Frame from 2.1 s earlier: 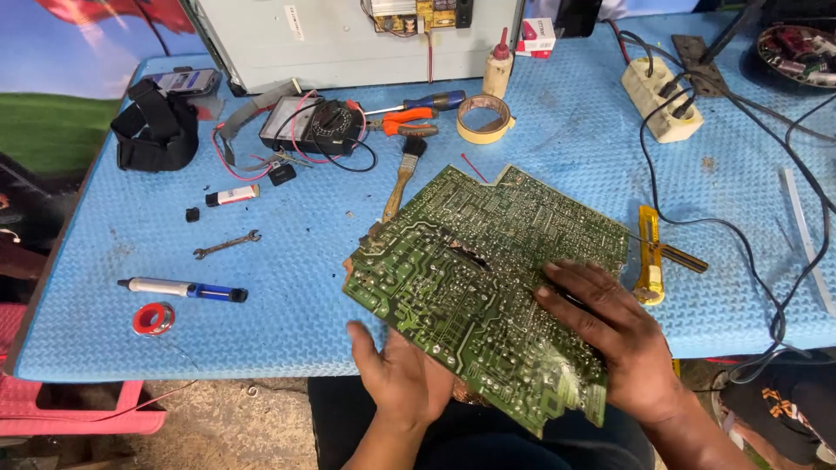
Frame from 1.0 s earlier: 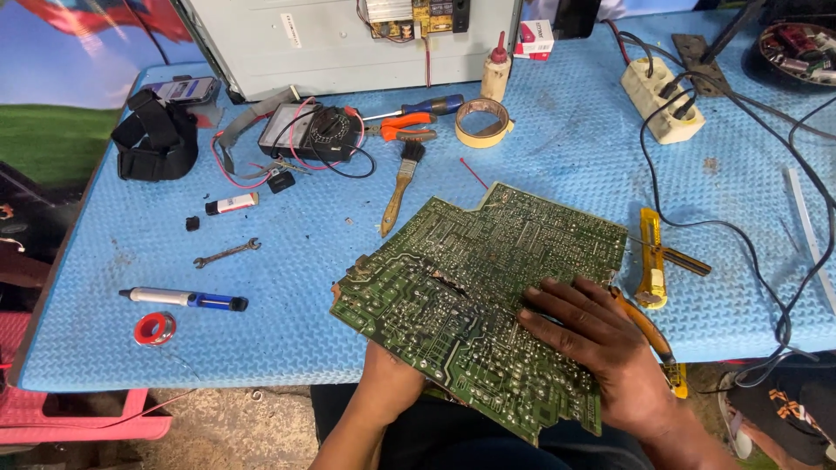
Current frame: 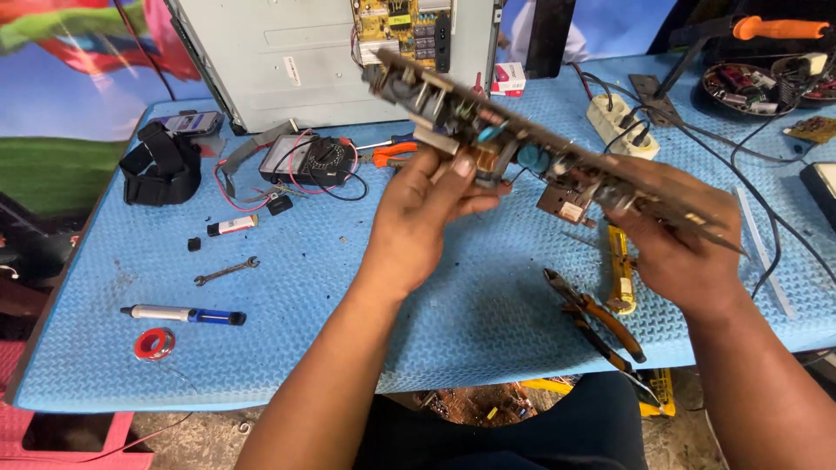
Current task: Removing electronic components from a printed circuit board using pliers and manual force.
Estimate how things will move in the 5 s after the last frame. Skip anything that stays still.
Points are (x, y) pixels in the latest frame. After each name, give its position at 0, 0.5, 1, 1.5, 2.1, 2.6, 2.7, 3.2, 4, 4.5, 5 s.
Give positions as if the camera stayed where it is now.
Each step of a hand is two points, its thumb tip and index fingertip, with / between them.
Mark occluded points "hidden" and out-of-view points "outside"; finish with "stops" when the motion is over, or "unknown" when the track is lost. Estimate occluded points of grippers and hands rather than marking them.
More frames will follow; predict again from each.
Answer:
large printed circuit board: (542, 150) (541, 208) (477, 334) (473, 331) (472, 329) (468, 327) (469, 329) (466, 326) stops
thin screwdriver with black and yellow handle: (594, 244) (594, 244) (594, 244) (594, 244) (621, 255) (529, 292) (524, 291) (525, 290) (515, 302) (468, 297) (451, 296)
small ferrite transformer with yellow tape: (486, 157) (510, 176) (448, 248) (440, 261) stops
small black broken fragment: hidden hidden hidden hidden hidden hidden hidden hidden (389, 240) (364, 251) (364, 251)
left hand: (466, 165)/(481, 152) (505, 204)/(471, 158) (448, 266)/(452, 233) (441, 279)/(444, 247) (446, 277)/(452, 248) (429, 241)/(444, 249) (427, 241)/(440, 249) (414, 219)/(431, 218) (387, 248)/(381, 237) (439, 276)/(447, 250) (439, 267)/(444, 248)
right hand: (611, 204)/(618, 167) (607, 253)/(610, 304) (547, 262)/(543, 276) (561, 306)/(557, 288) (632, 279)/(639, 246) (563, 331)/(551, 305) (559, 325)/(549, 297) (569, 325)/(556, 295) (546, 333)/(536, 307) (495, 327)/(490, 301) (487, 324)/(481, 298)

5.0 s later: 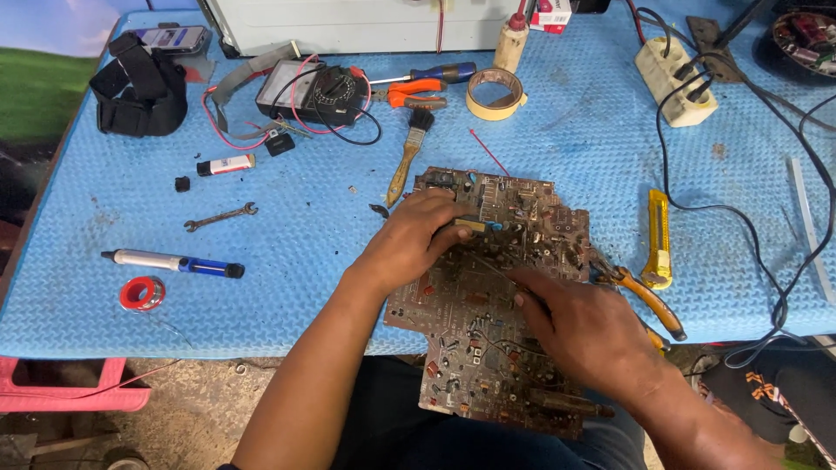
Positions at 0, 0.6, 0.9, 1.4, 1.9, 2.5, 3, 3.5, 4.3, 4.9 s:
large printed circuit board: (491, 298) (493, 297) (493, 293) (492, 293) (491, 289) (492, 297) (511, 269) (520, 233) (474, 295) (477, 286)
thin screwdriver with black and yellow handle: (512, 281) (499, 261) (488, 268) (475, 250) (512, 266) (581, 258) (679, 257) (679, 265) (573, 360) (628, 369)
small ferrite transformer with yellow tape: (469, 226) (473, 222) (474, 222) (476, 217) (471, 217) (476, 220) (497, 217) (558, 190) (546, 265) (529, 251)
left hand: (469, 233)/(474, 210) (472, 220)/(467, 208) (471, 222)/(464, 213) (469, 215)/(468, 214) (471, 205)/(473, 203) (469, 238)/(485, 206) (484, 242)/(510, 206) (521, 177)/(592, 193) (554, 279)/(560, 265) (552, 261)/(523, 234)
right hand: (520, 300)/(512, 270) (515, 268)/(507, 255) (497, 314)/(491, 267) (481, 286)/(469, 251) (542, 305)/(520, 267) (591, 287)/(586, 265) (678, 283)/(670, 268) (633, 285)/(637, 283) (530, 374)/(561, 393) (633, 396)/(616, 367)

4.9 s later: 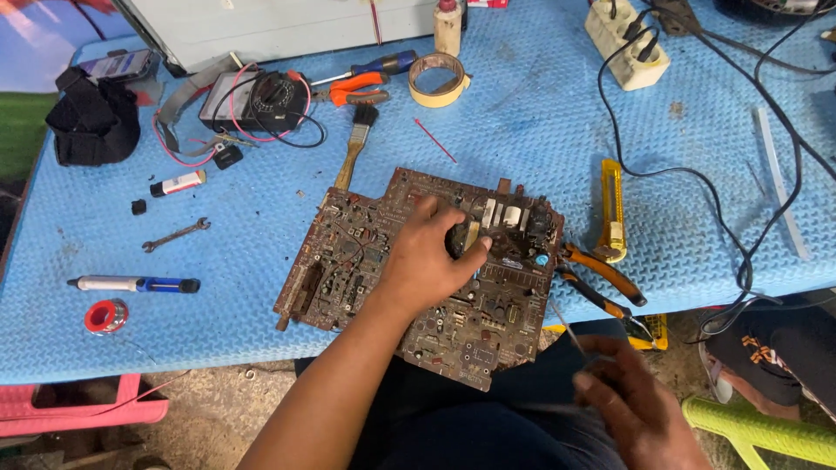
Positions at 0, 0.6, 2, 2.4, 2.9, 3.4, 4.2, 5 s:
thin screwdriver with black and yellow handle: (577, 346) (538, 239) (513, 219) (527, 225) (519, 231) (506, 241) (508, 240) (494, 229)
small ferrite transformer with yellow tape: (468, 236) (458, 227) (449, 226) (451, 226) (452, 227) (453, 227) (448, 226) (445, 225)
left hand: (488, 245)/(464, 219) (483, 227)/(456, 214) (472, 223)/(451, 220) (474, 225)/(454, 214) (473, 226)/(456, 211) (476, 228)/(457, 211) (472, 225)/(455, 211) (464, 224)/(450, 200)
right hand: (581, 373)/(570, 345) (548, 246)/(540, 232) (526, 222)/(527, 227) (543, 229)/(532, 225) (529, 239)/(517, 233) (530, 250)/(520, 240) (525, 245)/(516, 240) (506, 231)/(510, 242)

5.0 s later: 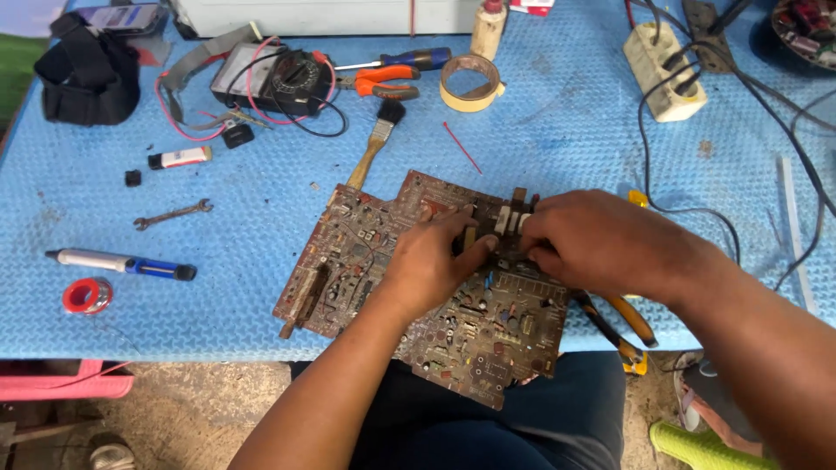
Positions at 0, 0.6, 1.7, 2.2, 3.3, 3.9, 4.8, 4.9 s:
thin screwdriver with black and yellow handle: (520, 252) (526, 260) (533, 281) (530, 284) (528, 284) (520, 268) (519, 272) (520, 276)
left hand: (490, 243)/(473, 214) (490, 243)/(473, 227) (499, 243)/(478, 222) (500, 247)/(481, 230) (504, 264)/(479, 230) (492, 250)/(469, 221) (490, 246)/(468, 219) (492, 244)/(470, 211)
right hand: (534, 256)/(534, 267) (542, 269)/(541, 265) (547, 303)/(540, 290) (541, 312)/(535, 290) (539, 310)/(532, 292) (533, 274)/(531, 277) (533, 282)/(530, 279) (535, 304)/(528, 287)

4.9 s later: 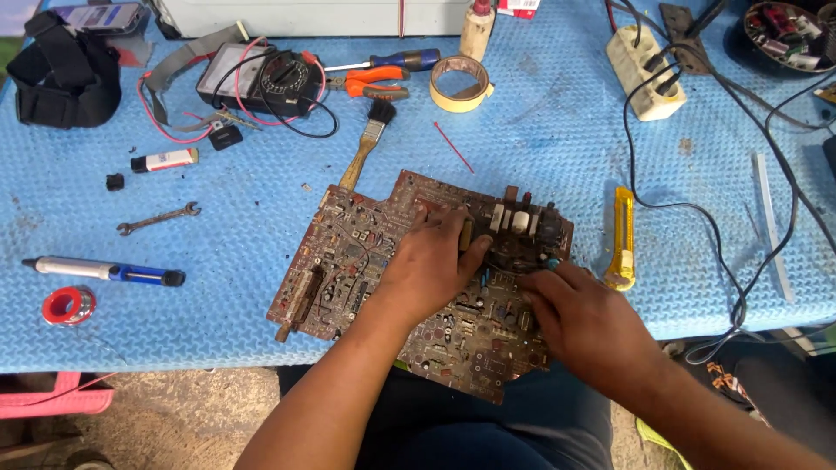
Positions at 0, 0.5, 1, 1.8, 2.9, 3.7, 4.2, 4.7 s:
large printed circuit board: (422, 283) (421, 282) (423, 283) (420, 282) (423, 285) (418, 199) (432, 170) (426, 152)
thin screwdriver with black and yellow handle: (513, 272) (512, 268) (510, 264) (555, 247) (491, 221) (503, 131) (520, 162) (524, 178)
small ferrite transformer with yellow tape: (465, 234) (461, 233) (463, 233) (445, 219) (258, 356) (258, 264) hidden hidden
left hand: (485, 241)/(462, 210) (480, 243)/(458, 215) (482, 239)/(461, 213) (439, 204)/(438, 212) (279, 332)/(292, 316) (282, 251)/(274, 253) (304, 87)/(302, 88) outside
right hand: (530, 298)/(521, 282) (513, 258)/(527, 265) (522, 287)/(524, 278) (573, 263)/(562, 245) (494, 242)/(500, 199) (502, 165)/(511, 128) (491, 194)/(540, 191) (502, 197)/(532, 207)

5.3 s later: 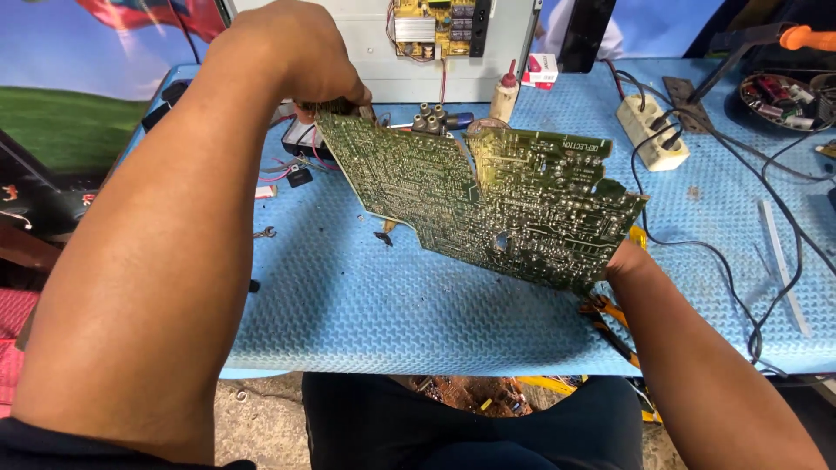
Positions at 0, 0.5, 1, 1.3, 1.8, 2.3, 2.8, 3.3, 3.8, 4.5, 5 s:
large printed circuit board: (481, 196) (483, 176) (463, 199) (469, 228) (466, 226) (461, 221) (465, 219) (464, 219) (464, 219) (493, 210) (576, 150)
thin screwdriver with black and yellow handle: (588, 209) (624, 210) (617, 191) (590, 217) (571, 241) (575, 231) (608, 259) hidden hidden hidden (743, 88)
small ferrite transformer with yellow tape: hidden hidden (367, 49) (415, 135) (411, 297) (406, 293) (405, 290) (421, 281) (403, 297) (359, 294) (449, 272)
left hand: (360, 101)/(323, 108) (398, 69)/(346, 99) (377, 91)/(366, 80) (432, 168)/(424, 146) (441, 293)/(424, 277) (431, 285)/(420, 271) (392, 281)/(408, 252) (406, 276)/(408, 246) (421, 271)/(418, 274) (372, 255)/(376, 237) (470, 221)/(440, 188)
right hand: (555, 199)/(570, 213) (588, 226)/(615, 230) (584, 201)/(594, 209) (560, 227)/(579, 242) (553, 275)/(592, 227) (553, 265)/(583, 221) (579, 269)/(581, 255) unknown

